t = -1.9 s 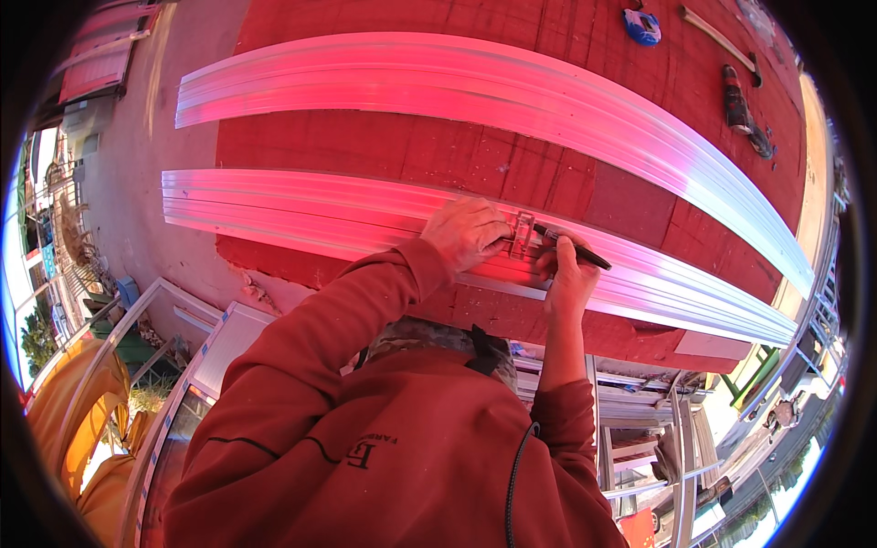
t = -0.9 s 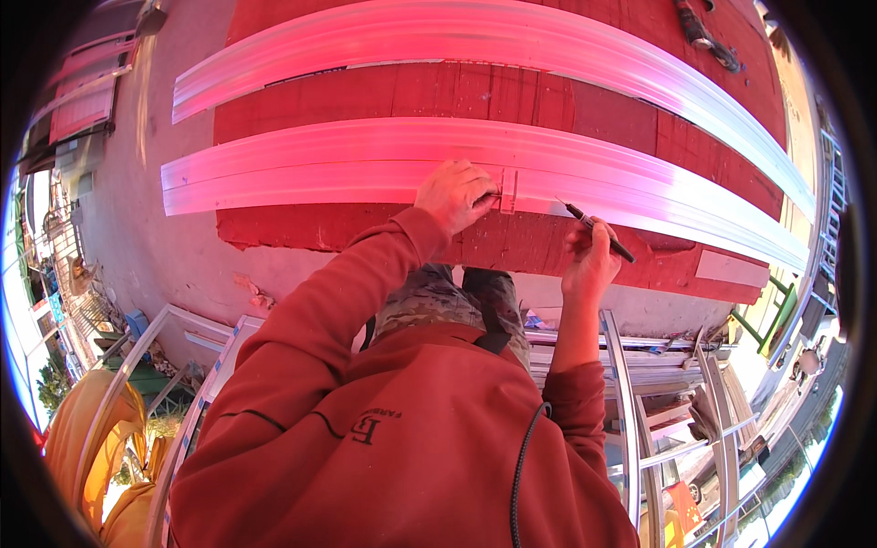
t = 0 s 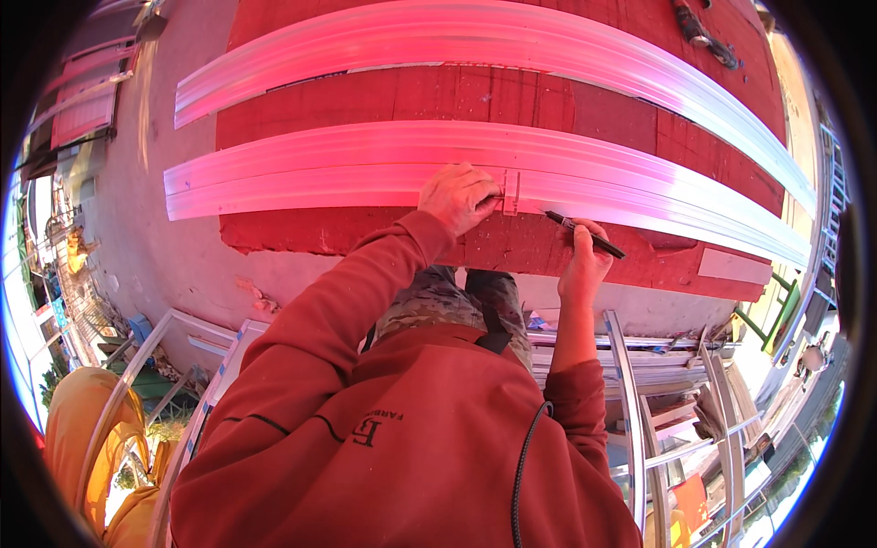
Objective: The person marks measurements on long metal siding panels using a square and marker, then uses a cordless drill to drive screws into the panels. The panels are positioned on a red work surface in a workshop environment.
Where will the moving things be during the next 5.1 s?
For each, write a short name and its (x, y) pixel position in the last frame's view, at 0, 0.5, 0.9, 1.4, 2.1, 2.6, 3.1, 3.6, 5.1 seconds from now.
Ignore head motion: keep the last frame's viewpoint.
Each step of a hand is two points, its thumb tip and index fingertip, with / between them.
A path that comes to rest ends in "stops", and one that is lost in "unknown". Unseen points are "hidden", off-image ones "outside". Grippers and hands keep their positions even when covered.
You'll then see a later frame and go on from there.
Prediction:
black marker pen: (584, 233) (564, 226) (562, 224) (561, 224) (561, 223) (573, 208) (561, 200) (561, 199) (668, 329)
small aluminum marking template: (511, 192) (508, 193) (509, 193) (511, 193) (511, 194) (513, 197) (512, 198) (513, 199) (566, 218)
left hand: (492, 199)/(494, 193) (489, 198)/(492, 194) (489, 199)/(492, 194) (491, 200)/(493, 194) (490, 200)/(493, 195) (491, 203)/(492, 196) (490, 206)/(493, 197) (491, 206)/(495, 197) (553, 229)/(556, 223)
right hand: (579, 226)/(576, 218) (555, 218)/(555, 212) (552, 218)/(552, 211) (552, 217)/(551, 209) (553, 216)/(553, 209) (569, 199)/(564, 194) (553, 190)/(548, 187) (552, 190)/(547, 188) (682, 329)/(669, 316)

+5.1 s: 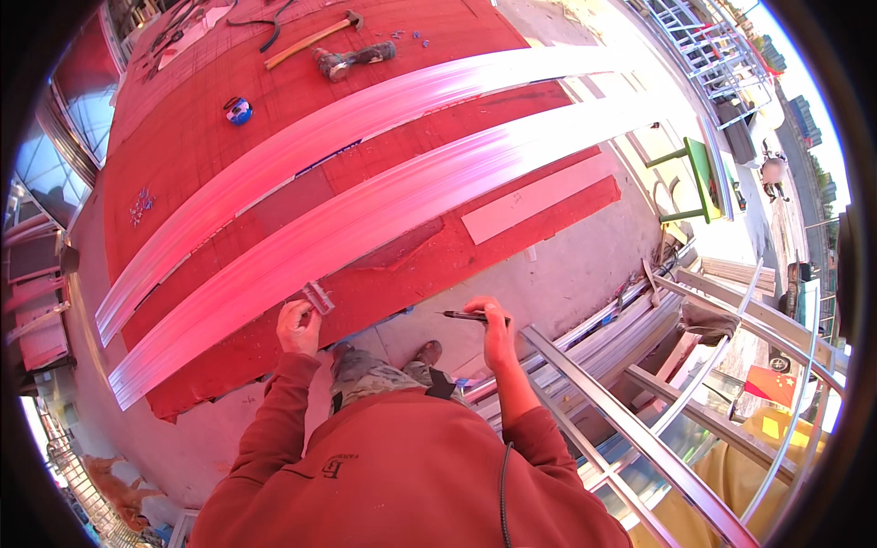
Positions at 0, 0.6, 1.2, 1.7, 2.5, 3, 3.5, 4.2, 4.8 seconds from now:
black marker pen: (474, 316) (631, 272) (618, 167) (589, 128) (578, 129) (579, 132) (579, 136) (575, 141) (563, 146)
small aluminum marking template: (318, 297) (498, 184) (526, 139) stops
left hand: (315, 312)/(310, 307) (490, 198)/(488, 191) (521, 148)/(519, 145) (517, 155)/(514, 150) stops
right hand: (489, 305)/(467, 304) (643, 257)/(626, 272) (631, 156)/(614, 158) (587, 123)/(580, 126) (574, 125)/(569, 126) (575, 129)/(571, 130) (576, 132)/(570, 134) (570, 140)/(565, 139) (556, 147)/(551, 144)

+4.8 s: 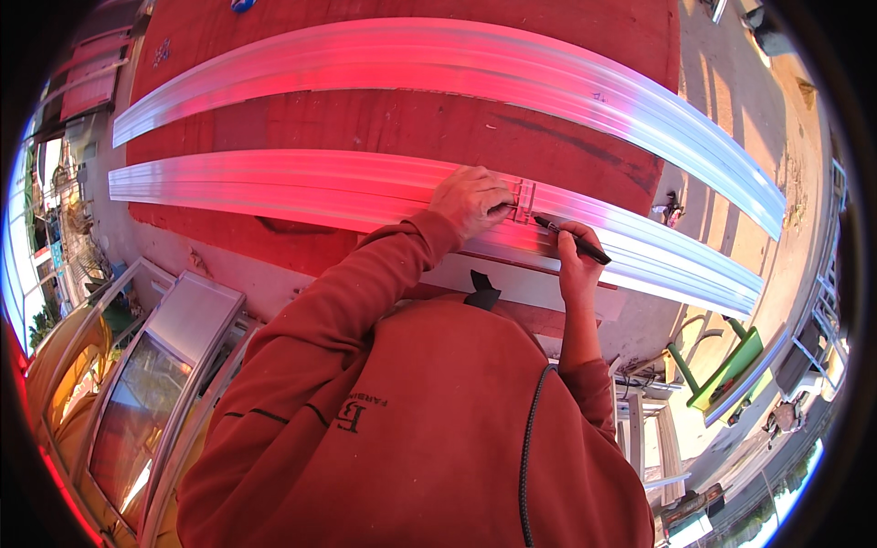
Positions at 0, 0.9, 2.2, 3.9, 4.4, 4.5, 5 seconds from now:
black marker pen: (571, 240) (583, 243) (576, 216) (599, 273) (579, 275) (577, 273) (562, 267)
small aluminum marking template: (523, 201) (525, 201) (527, 208) (513, 233) stops
left hand: (505, 206)/(507, 200) (507, 206)/(509, 200) (505, 214)/(512, 205) (495, 237)/(496, 233) stops
right hand: (562, 233)/(562, 225) (576, 237)/(575, 230) (571, 209)/(565, 205) (601, 266)/(596, 257) (578, 267)/(574, 261) (576, 266)/(572, 261) (556, 259)/(555, 254)

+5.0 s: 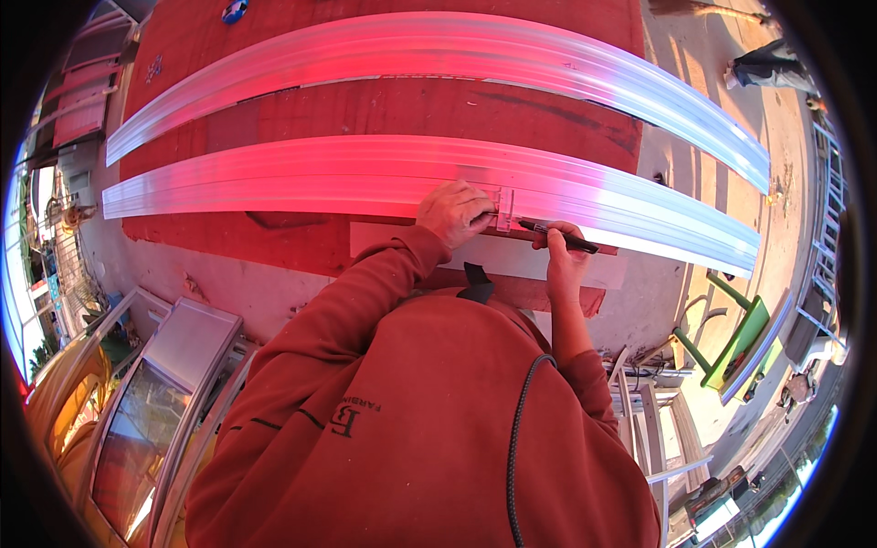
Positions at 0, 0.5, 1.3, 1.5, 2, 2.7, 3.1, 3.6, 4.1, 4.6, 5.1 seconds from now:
black marker pen: (558, 237) (556, 234) (582, 241) (571, 223) (558, 216) (557, 217) (556, 217) (582, 216) (601, 158) (604, 116) (542, 81)
small aluminum marking template: (504, 210) (505, 211) (507, 212) (506, 213) (507, 216) (508, 216) (509, 217) (509, 203) (572, 152) (576, 110) (513, 84)
long ribbed aluminum panel: (391, 45) (391, 45) (391, 45) (391, 45) (391, 45) (391, 45) (391, 45) (391, 45) (391, 45) (368, 68) (361, 78)
right hand: (551, 230)/(549, 225) (550, 230)/(549, 225) (576, 232)/(572, 227) (569, 214)/(563, 212) (553, 208)/(545, 207) (550, 207)/(544, 207) (551, 208)/(544, 207) (569, 215)/(569, 195) (584, 156)/(588, 144) (587, 117)/(590, 108) (527, 89)/(527, 75)

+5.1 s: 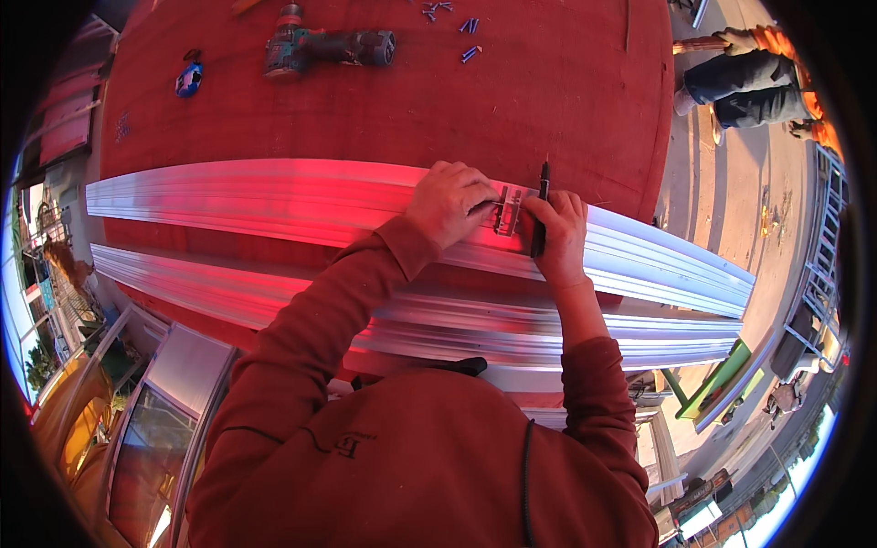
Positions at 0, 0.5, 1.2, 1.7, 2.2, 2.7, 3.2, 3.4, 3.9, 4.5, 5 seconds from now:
black marker pen: (541, 208) (540, 208) (540, 208) (572, 217) (583, 226) (569, 229) (569, 229) (570, 229) (592, 241) (559, 244) (558, 244)
right hand: (524, 215)/(525, 201) (524, 217)/(525, 202) (523, 216)/(524, 202) (557, 219)/(560, 192) (567, 220)/(568, 213) (553, 225)/(555, 216) (552, 225)/(554, 217) (553, 226)/(555, 217) (581, 231)/(582, 224) (558, 236)/(548, 232) (553, 235)/(545, 230)

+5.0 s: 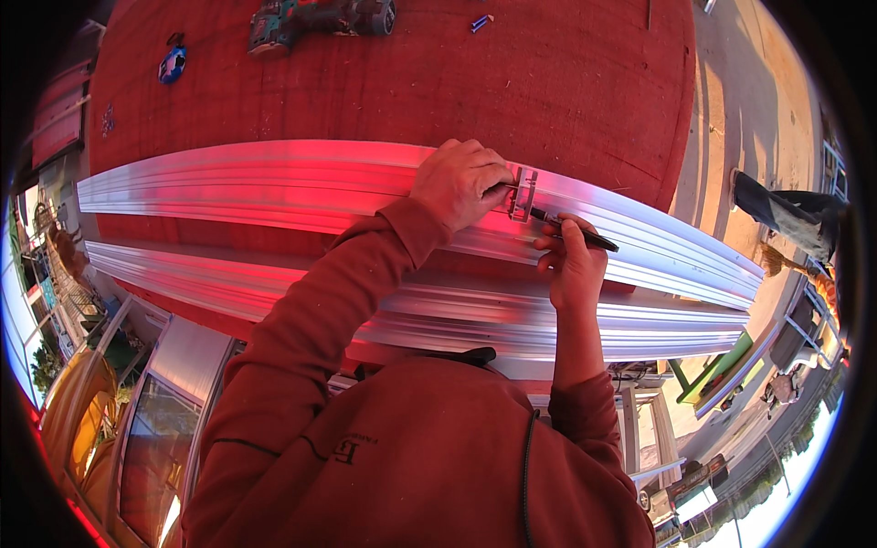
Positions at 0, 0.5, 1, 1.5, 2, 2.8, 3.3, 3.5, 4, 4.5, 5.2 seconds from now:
black marker pen: (573, 230) (573, 230) (592, 243) (600, 263) (596, 264) (597, 262) (586, 249) (577, 245) (574, 246) (574, 247) (564, 263)
small aluminum marking template: (522, 195) (524, 194) (522, 198) (508, 235) stops
left hand: (503, 188)/(507, 183) (503, 188)/(506, 182) (501, 197)/(503, 190) (488, 229)/(492, 225) stops
right hand: (568, 220)/(559, 214) (568, 220)/(560, 214) (594, 236)/(586, 228) (605, 259)/(597, 248) (599, 257)/(592, 248) (600, 257)/(593, 247) (581, 240)/(576, 234) (572, 236)/(565, 232) (566, 236)/(560, 232) (569, 237)/(563, 230) (561, 253)/(552, 249)

